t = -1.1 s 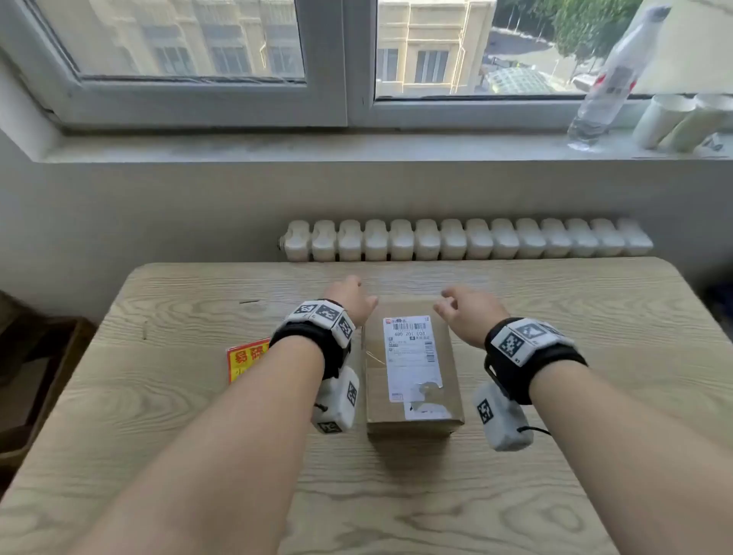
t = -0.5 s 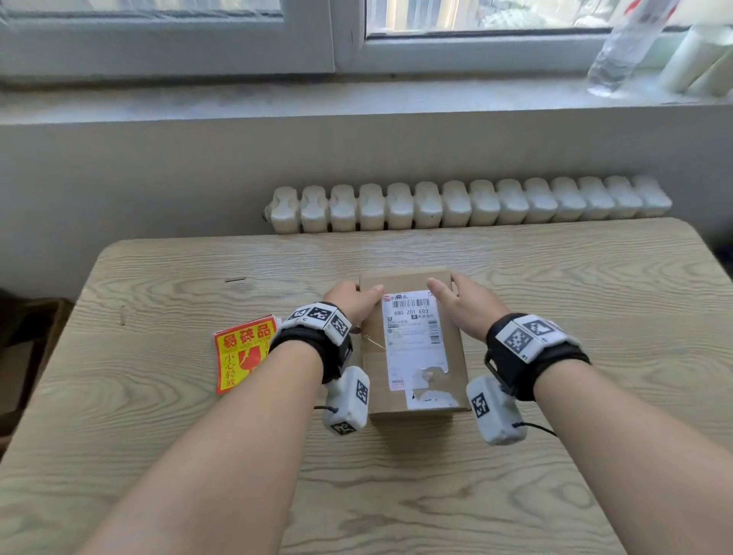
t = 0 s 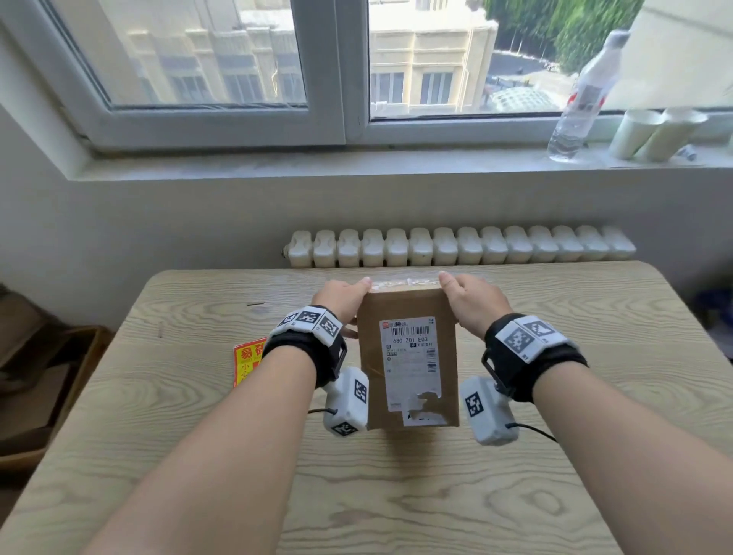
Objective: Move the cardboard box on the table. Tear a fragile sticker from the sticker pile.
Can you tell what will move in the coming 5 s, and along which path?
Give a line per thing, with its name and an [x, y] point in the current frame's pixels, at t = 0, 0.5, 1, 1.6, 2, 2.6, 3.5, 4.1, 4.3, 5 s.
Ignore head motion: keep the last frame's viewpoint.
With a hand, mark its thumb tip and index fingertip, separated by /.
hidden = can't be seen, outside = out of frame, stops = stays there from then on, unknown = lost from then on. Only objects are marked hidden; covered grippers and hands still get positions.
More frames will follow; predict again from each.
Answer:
brown cardboard box: [408, 355] [421, 342] [419, 336] stops
yellow and red fragile sticker: [249, 359] [249, 359] [249, 359] [249, 359] [260, 364] [277, 339] [280, 317] [289, 350] [297, 324] [314, 323]
left hand: [371, 279]/[372, 302] [387, 316]/[372, 301] [316, 310]/[310, 301] [235, 362]/[237, 353] [248, 371]/[238, 358] [233, 353]/[233, 360] [259, 333]/[258, 333] [278, 318]/[282, 319] [287, 313]/[290, 312] [310, 303]/[305, 302]
right hand: [443, 271]/[448, 306] [454, 313]/[464, 302] [409, 267]/[407, 252] [279, 346]/[293, 347] [279, 381]/[290, 364] [312, 331]/[305, 341] [310, 299]/[329, 273] [285, 316]/[283, 319] [297, 312]/[298, 318] [310, 306]/[320, 304]

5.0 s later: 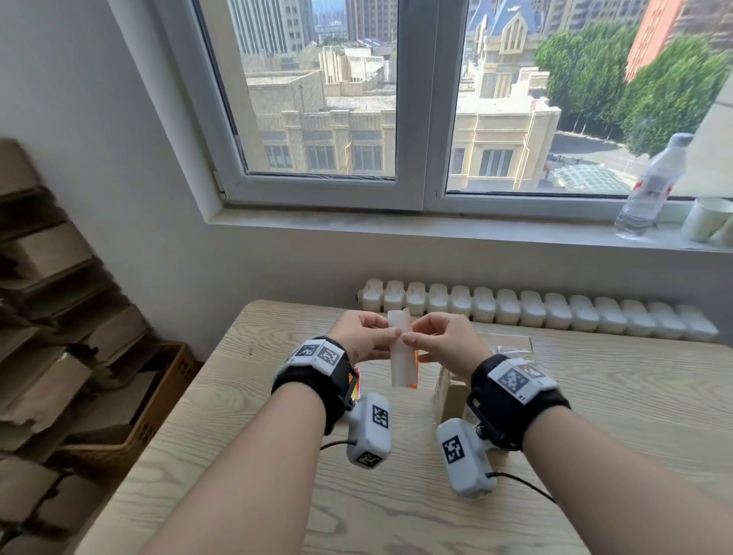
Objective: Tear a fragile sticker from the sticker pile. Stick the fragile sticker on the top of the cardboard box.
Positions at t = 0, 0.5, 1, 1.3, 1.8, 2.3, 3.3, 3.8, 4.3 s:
yellow and red fragile sticker: [403, 349] [400, 372] [394, 372] [396, 358] [421, 313] [494, 338] [494, 355] stops
white sticker backing paper: [399, 349] [342, 401] [309, 463] [321, 461] stops
left hand: [399, 333]/[395, 332] [320, 402]/[313, 408] [316, 439]/[312, 451] [346, 367]/[348, 381] [397, 323]/[392, 324] [467, 342]/[467, 335] [480, 373]/[470, 348] [493, 361]/[486, 333] [479, 345]/[477, 325]
right hand: [400, 335]/[408, 335] [409, 353]/[409, 357] [395, 358]/[394, 362] [397, 345]/[395, 348] [425, 320]/[429, 317] [523, 356]/[513, 332] [523, 372]/[519, 341] [506, 365]/[507, 334] [503, 353]/[502, 325]

